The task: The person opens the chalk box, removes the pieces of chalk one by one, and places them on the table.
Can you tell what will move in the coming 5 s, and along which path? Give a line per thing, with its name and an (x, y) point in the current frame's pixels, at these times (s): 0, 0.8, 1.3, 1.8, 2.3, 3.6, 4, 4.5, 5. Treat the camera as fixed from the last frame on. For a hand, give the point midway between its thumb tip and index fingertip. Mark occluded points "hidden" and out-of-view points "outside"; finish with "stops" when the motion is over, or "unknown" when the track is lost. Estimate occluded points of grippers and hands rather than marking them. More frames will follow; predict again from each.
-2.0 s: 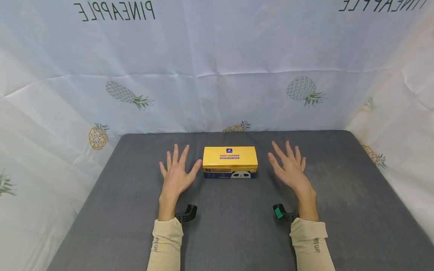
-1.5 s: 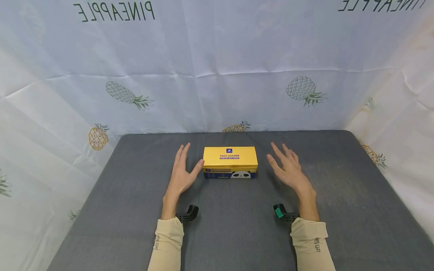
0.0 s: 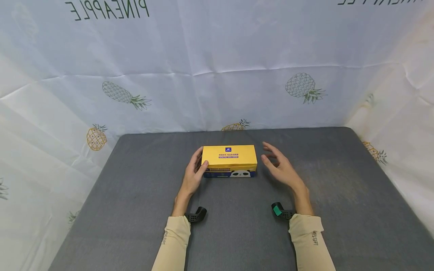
right hand: (263, 151) (253, 156) (253, 157) (253, 159) (252, 158) (248, 153) (249, 161) (249, 157) (251, 148)

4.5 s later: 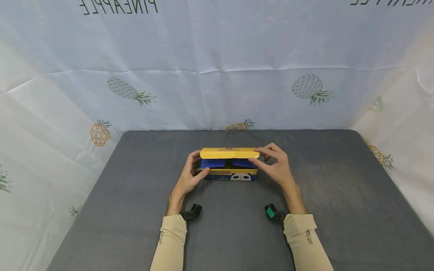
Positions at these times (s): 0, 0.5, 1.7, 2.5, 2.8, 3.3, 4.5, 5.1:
left hand: (206, 161) (205, 158) (208, 158) (216, 154) (222, 150) (224, 152) (198, 157) (206, 157)
right hand: (254, 158) (256, 149) (250, 156) stops

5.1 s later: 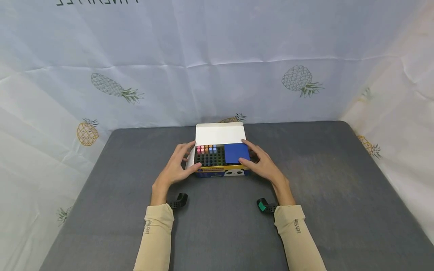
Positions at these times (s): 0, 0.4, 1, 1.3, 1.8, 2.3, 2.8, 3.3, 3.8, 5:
right hand: (241, 151) (241, 151) (242, 150) (243, 150) (230, 146) (230, 146) (241, 142) (261, 145) (261, 155) (261, 153)

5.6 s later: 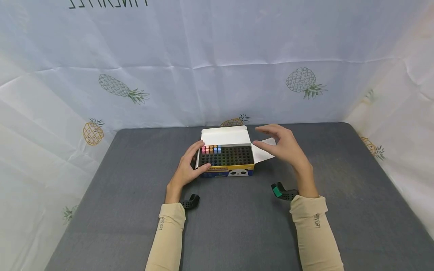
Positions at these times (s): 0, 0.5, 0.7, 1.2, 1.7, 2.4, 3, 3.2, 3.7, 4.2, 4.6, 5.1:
blue chalk stick: (220, 150) (220, 150) (220, 150) (219, 151) (219, 151) (217, 148) (222, 144) (222, 144) (228, 149) (236, 156) (241, 165) (268, 168)
right hand: (256, 138) (228, 143) (222, 147) (218, 151) (219, 153) (216, 146) (220, 141) (221, 142) (227, 146) (233, 154) (240, 164) (268, 167)

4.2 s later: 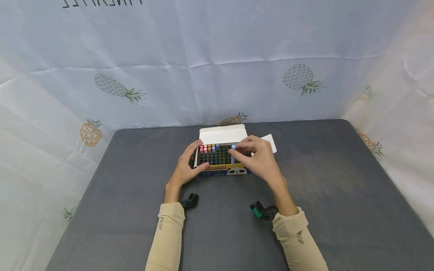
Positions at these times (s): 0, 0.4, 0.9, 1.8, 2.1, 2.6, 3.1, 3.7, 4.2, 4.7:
blue chalk stick: (233, 154) (238, 163) (266, 166) (283, 172) stops
right hand: (231, 153) (237, 162) (266, 164) (283, 167) (283, 166) (283, 166) (283, 165) (284, 164) (288, 151) (285, 140)

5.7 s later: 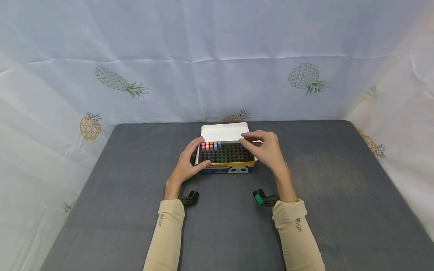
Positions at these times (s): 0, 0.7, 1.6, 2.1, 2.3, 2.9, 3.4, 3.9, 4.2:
right hand: (242, 139) (226, 140) (219, 146) (219, 145) (218, 145) (217, 140) (217, 136) (218, 137) (221, 140)

